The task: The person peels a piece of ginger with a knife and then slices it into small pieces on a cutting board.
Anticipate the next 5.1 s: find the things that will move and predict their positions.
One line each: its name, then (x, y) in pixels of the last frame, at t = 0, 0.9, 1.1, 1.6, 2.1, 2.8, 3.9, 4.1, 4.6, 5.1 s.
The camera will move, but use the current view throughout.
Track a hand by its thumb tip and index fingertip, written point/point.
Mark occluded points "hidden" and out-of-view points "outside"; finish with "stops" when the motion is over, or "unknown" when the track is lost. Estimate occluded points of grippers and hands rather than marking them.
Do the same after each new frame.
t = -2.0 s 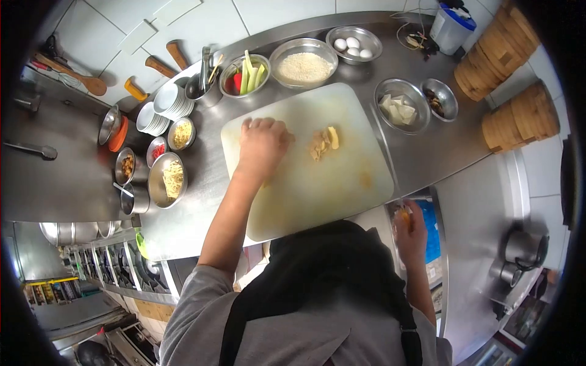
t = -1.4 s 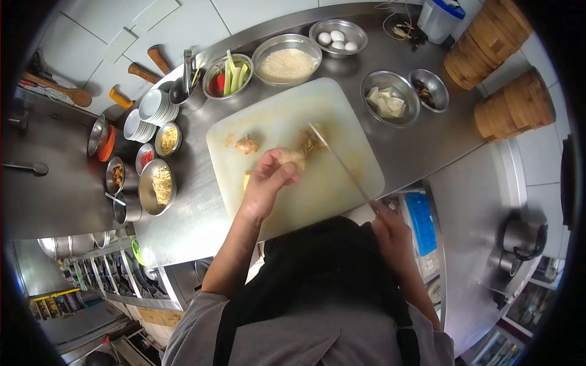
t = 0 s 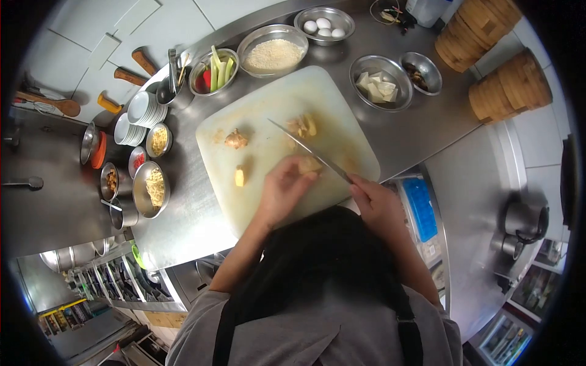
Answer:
large kitchen knife with wooden handle: (317, 156) (327, 174) (322, 170) (337, 158) (320, 173) (310, 169) (318, 182) (318, 182) (311, 174) (310, 176)
chunk of ginger: (309, 166) (279, 154) (283, 156) (275, 147) (279, 154) (274, 150) (265, 152) (264, 157) (270, 159) (269, 157)
left hand: (313, 175)/(308, 159) (281, 154)/(273, 146) (284, 158)/(280, 150) (268, 151)/(276, 142) (277, 155)/(283, 146) (276, 154)/(275, 146) (258, 156)/(268, 150) (259, 155)/(267, 152) (271, 160)/(272, 151) (261, 158)/(267, 148)
right hand: (354, 186)/(353, 173) (364, 209)/(364, 193) (357, 204)/(358, 188) (369, 197)/(368, 181) (359, 210)/(358, 192) (347, 199)/(345, 186) (358, 220)/(357, 201) (357, 219)/(358, 199) (345, 204)/(344, 187) (350, 213)/(350, 194)

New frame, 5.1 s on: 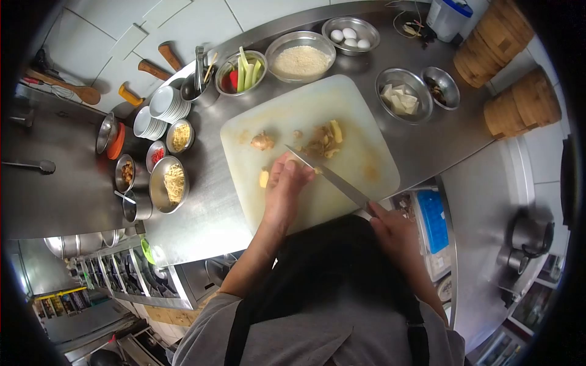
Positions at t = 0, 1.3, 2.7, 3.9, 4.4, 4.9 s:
large kitchen knife with wooden handle: (336, 181) (341, 185) (340, 184) (342, 195) (333, 172) (333, 186)
chunk of ginger: (298, 160) (300, 159) (312, 169) (315, 180) (308, 183) (297, 164)
left hand: (290, 160)/(296, 151) (293, 158)/(299, 141) (317, 176)/(309, 163) (316, 188)/(307, 171) (315, 193)/(306, 173) (295, 167)/(296, 154)
right hand: (373, 219)/(373, 201) (378, 221)/(380, 200) (372, 218)/(371, 202) (373, 225)/(373, 210) (365, 204)/(363, 193) (371, 225)/(374, 202)

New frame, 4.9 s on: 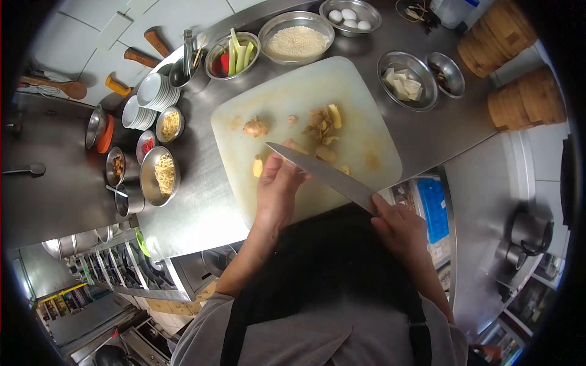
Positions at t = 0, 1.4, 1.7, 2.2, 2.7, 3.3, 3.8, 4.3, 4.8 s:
large kitchen knife with wooden handle: (331, 177) (344, 181) (344, 187) (342, 182) (355, 156) (345, 151) (339, 164) (335, 179) (328, 174)
chunk of ginger: (293, 152) (302, 160) (303, 159) (303, 152) (303, 144) (299, 147) (280, 147) (281, 148) (286, 150)
left hand: (291, 156)/(292, 141) (306, 166)/(310, 154) (311, 170)/(309, 151) (299, 166)/(299, 153) (296, 145)/(294, 129) (292, 152)/(297, 139) (276, 149)/(283, 134) (275, 151)/(284, 134) (286, 158)/(291, 139)
right hand: (372, 218)/(376, 194) (378, 224)/(384, 199) (382, 226)/(388, 203) (372, 218)/(374, 199) (382, 207)/(383, 186) (375, 191)/(371, 175) (379, 210)/(381, 187) (378, 219)/(379, 195) (369, 213)/(371, 190)

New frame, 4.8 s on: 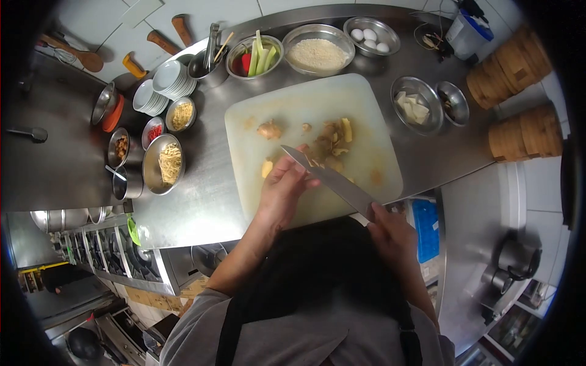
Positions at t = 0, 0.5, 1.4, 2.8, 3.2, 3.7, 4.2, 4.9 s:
large kitchen knife with wooden handle: (337, 183) (340, 185) (344, 169) (336, 185) (337, 173) (342, 191) (345, 179) (348, 194)
chunk of ginger: (300, 156) (296, 161) (317, 171) (307, 166) (325, 180) (303, 156) (325, 176) (310, 163)
left hand: (300, 162)/(305, 146) (298, 165)/(297, 146) (312, 178)/(312, 157) (306, 177)/(304, 156) (321, 189)/(323, 165) (295, 157)/(301, 145) (315, 180)/(320, 161) (311, 170)/(308, 152)
right hand: (370, 224)/(375, 202) (374, 228)/(380, 206) (372, 215)/(379, 195) (368, 225)/(372, 205) (365, 214)/(369, 196) (373, 231)/(381, 210) (372, 222)/(378, 202) (378, 234)/(385, 213)

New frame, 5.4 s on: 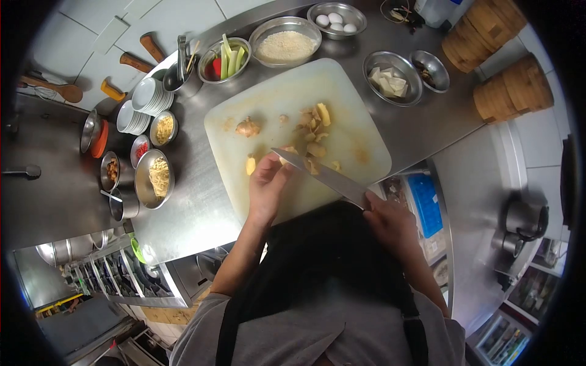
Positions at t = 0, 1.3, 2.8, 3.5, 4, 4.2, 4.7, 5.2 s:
large kitchen knife with wooden handle: (330, 178) (339, 155) (329, 173) (330, 172) (320, 167) (314, 166) (324, 149) (327, 175)
chunk of ginger: (287, 156) (233, 151) stops
knobby piece of ginger: (247, 127) (247, 127) (273, 138) (281, 145) (277, 153) (277, 157) (292, 159) (283, 159)
left hand: (291, 163)/(289, 148) (314, 148)/(285, 109) (276, 149)/(279, 128) (288, 150)/(294, 135) (283, 152)/(284, 137) (283, 155)/(286, 143) (293, 170)/(291, 153) (286, 168)/(285, 149)
right hand: (366, 213)/(370, 192) (367, 191)/(374, 167) (374, 213)/(375, 190) (373, 211)/(377, 187) (358, 202)/(360, 181) (350, 197)/(352, 178) (360, 188)/(361, 170) (373, 207)/(373, 188)

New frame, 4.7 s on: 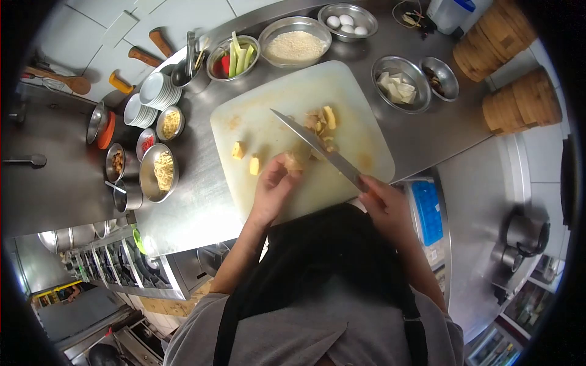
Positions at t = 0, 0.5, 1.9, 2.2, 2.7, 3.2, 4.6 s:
large kitchen knife with wooden handle: (328, 154) (328, 180) (320, 170) (322, 170) (319, 171) (322, 175) (321, 177)
knobby piece of ginger: (295, 161) (286, 161) (281, 145) (273, 145) (274, 145) (277, 144) (268, 150)
left hand: (296, 173)/(294, 155) (289, 170)/(289, 151) (271, 149)/(281, 137) (275, 150)/(278, 134) (269, 154)/(274, 135) (271, 148)/(287, 137) (263, 153)/(274, 141)
right hand: (361, 195)/(364, 176) (373, 215)/(374, 195) (362, 210)/(364, 189) (364, 211)/(366, 189) (362, 209)/(364, 188) (364, 214)/(366, 192) (363, 216)/(365, 194)

